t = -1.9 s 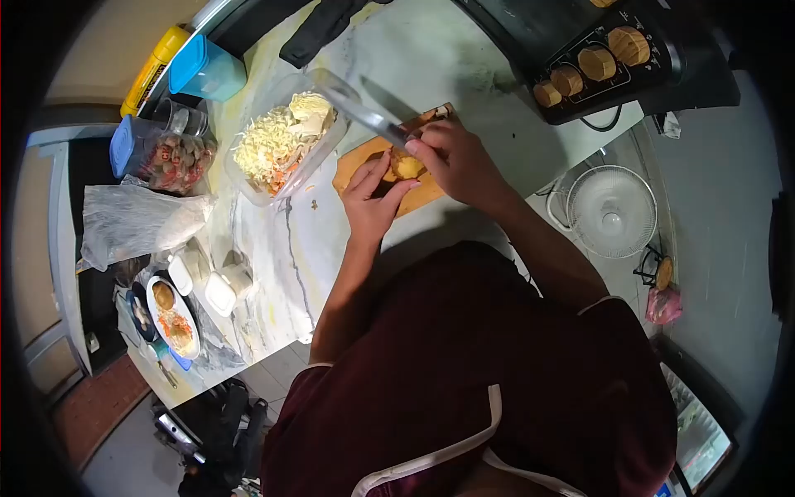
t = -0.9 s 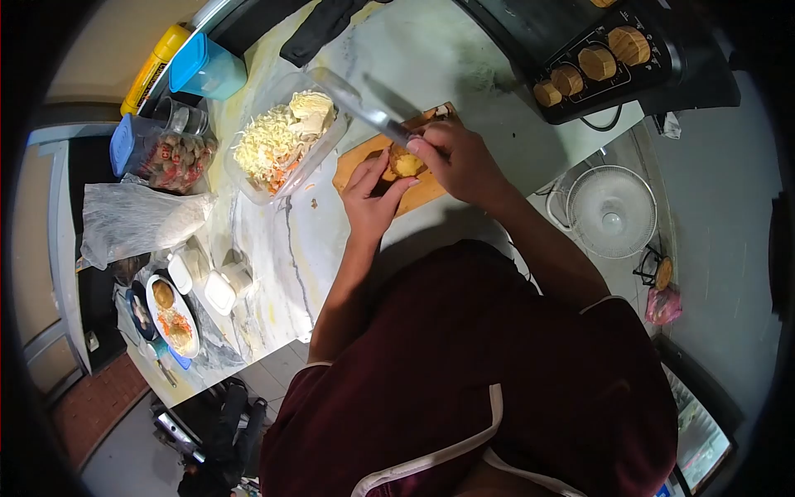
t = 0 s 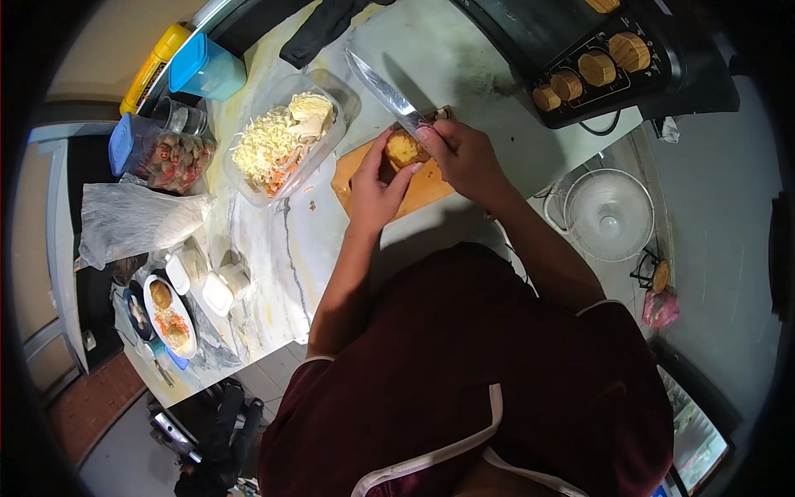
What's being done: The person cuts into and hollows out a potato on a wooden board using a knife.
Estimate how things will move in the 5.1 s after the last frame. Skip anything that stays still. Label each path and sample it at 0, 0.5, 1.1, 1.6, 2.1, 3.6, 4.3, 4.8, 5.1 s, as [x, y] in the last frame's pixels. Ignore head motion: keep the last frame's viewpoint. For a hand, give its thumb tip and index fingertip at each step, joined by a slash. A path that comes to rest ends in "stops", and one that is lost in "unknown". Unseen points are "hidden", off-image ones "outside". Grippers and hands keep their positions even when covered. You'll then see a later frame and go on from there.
large steel kitchen knife: [411, 119] [405, 128] [401, 133] [411, 126] [404, 127] [402, 131] [409, 123] [400, 136] [405, 130]
partly peeled potato: [404, 149] [399, 159] [402, 165] stops
left hand: [416, 166]/[390, 133] [400, 173]/[385, 142] [421, 184]/[385, 146] [421, 181]/[386, 146] [419, 181]/[388, 146] [421, 182]/[391, 147] [417, 184]/[384, 148] [418, 180]/[395, 147] [417, 178]/[396, 147]
right hand: [424, 133]/[435, 146] [418, 143]/[428, 158] [417, 143]/[431, 154] [417, 135]/[435, 147] [416, 139]/[428, 143] [415, 140]/[430, 143] [422, 139]/[425, 149] [416, 151]/[428, 158] [418, 146]/[427, 151]

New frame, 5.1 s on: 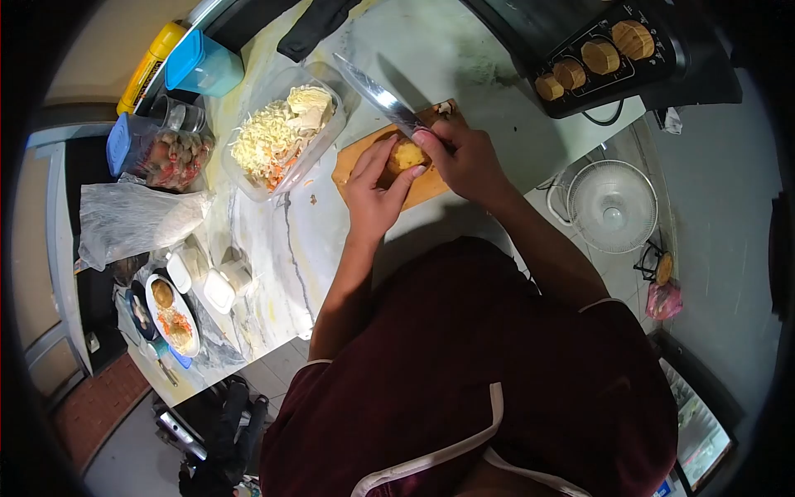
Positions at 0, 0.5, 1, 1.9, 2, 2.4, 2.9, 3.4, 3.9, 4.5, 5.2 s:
large steel kitchen knife: [406, 121] [409, 123] [409, 123] [404, 131] [405, 131] [401, 131] [407, 127] [402, 136] stops
right hand: [419, 136]/[429, 143] [421, 143]/[428, 158] [419, 135]/[432, 152] [417, 140]/[435, 157] [412, 147]/[429, 165] [413, 143]/[430, 162] [415, 140]/[426, 162] [412, 147]/[428, 163] [415, 147]/[431, 166] [414, 143]/[434, 157] [412, 146]/[428, 155]

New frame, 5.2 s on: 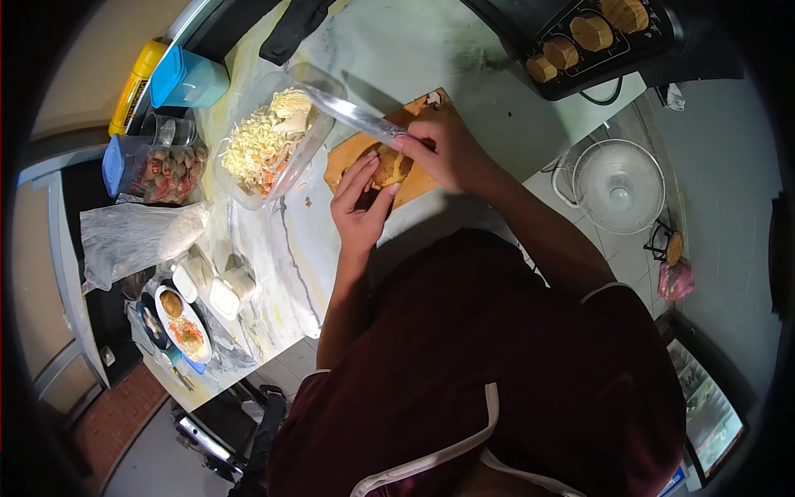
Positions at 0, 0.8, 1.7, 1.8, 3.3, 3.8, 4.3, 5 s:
large steel kitchen knife: [384, 130] [387, 126] [388, 125] [390, 124] [376, 130] [372, 130] [375, 128] [395, 117]
right hand: [398, 142]/[417, 149] [398, 143]/[417, 155] [397, 133]/[423, 147] [396, 137]/[423, 149] [391, 139]/[412, 149] [390, 141]/[407, 147] [389, 136]/[405, 146] [413, 134]/[417, 139]

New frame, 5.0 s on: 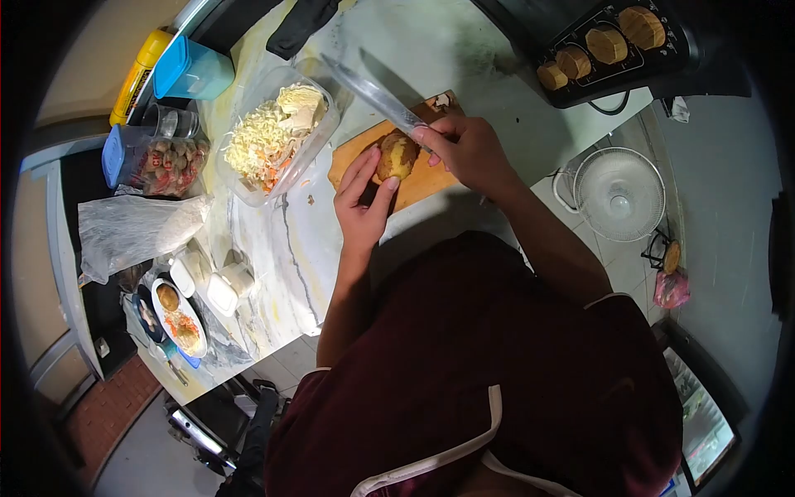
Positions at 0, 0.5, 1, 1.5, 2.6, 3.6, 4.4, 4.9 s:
large steel kitchen knife: [404, 118] [425, 117] [416, 118] [394, 126] [397, 128] [401, 121] stops
right hand: [421, 136]/[425, 141] [438, 126]/[440, 128] [431, 129]/[435, 140] [414, 137]/[421, 148] [409, 137]/[423, 145] [415, 137]/[424, 148] [417, 135]/[426, 142] [418, 134]/[431, 143]

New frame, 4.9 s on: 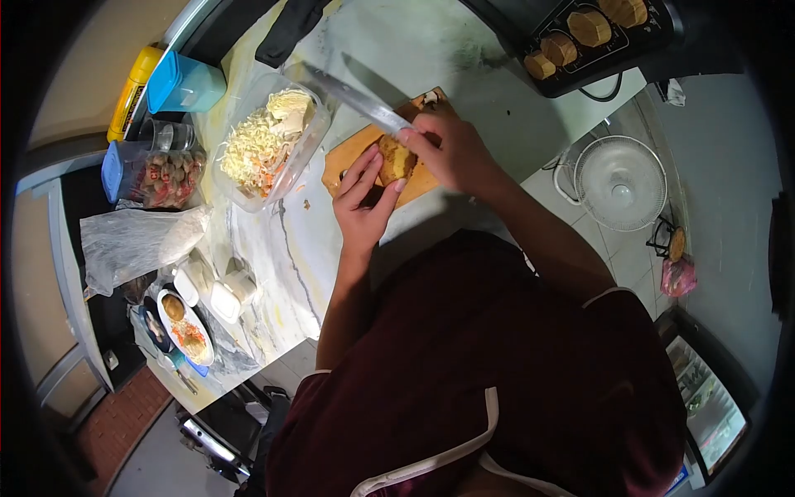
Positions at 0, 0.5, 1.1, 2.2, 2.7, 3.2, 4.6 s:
large steel kitchen knife: [390, 122] [396, 119] [385, 129] [387, 129] [388, 128] [433, 107] [392, 147]
partly peeled potato: [395, 160] [397, 158] [395, 162] [397, 160] [396, 157] [373, 151] hidden
left hand: [397, 180]/[381, 152] [398, 184]/[384, 154] [400, 183]/[381, 155] [399, 179]/[379, 152] [396, 178]/[379, 150] [366, 177]/[346, 152] [373, 143]/[385, 158]
right hand: [407, 132]/[420, 141] [407, 131]/[422, 141] [404, 137]/[422, 144] [405, 145]/[423, 151] [405, 148]/[421, 152] [454, 126]/[464, 128] [421, 174]/[430, 141]

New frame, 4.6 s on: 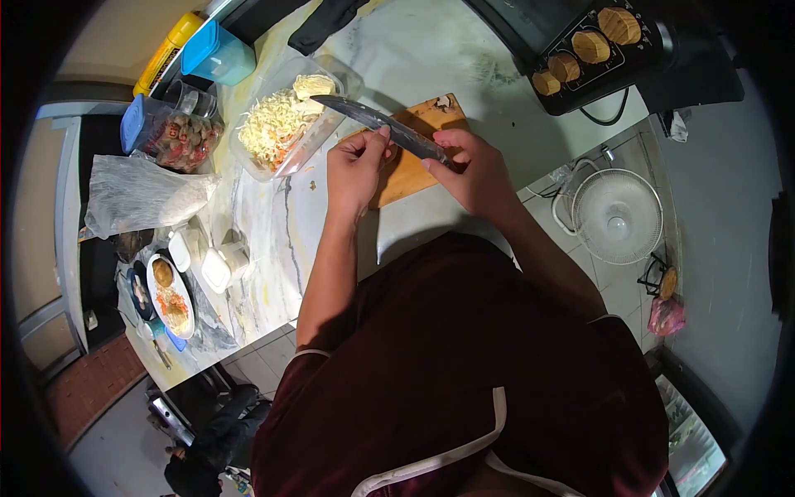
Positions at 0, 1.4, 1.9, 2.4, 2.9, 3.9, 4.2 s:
left hand: [386, 130]/[396, 147] [372, 139]/[379, 152] [376, 140]/[383, 152] [377, 137]/[382, 151] [383, 138]/[389, 152] [372, 139]/[380, 151] [371, 138]/[379, 149]
right hand: [426, 165]/[439, 137] [443, 135]/[445, 126] [444, 138]/[444, 127] [448, 134]/[444, 126] [417, 138]/[420, 134] [444, 136]/[447, 132] [448, 138]/[446, 131]

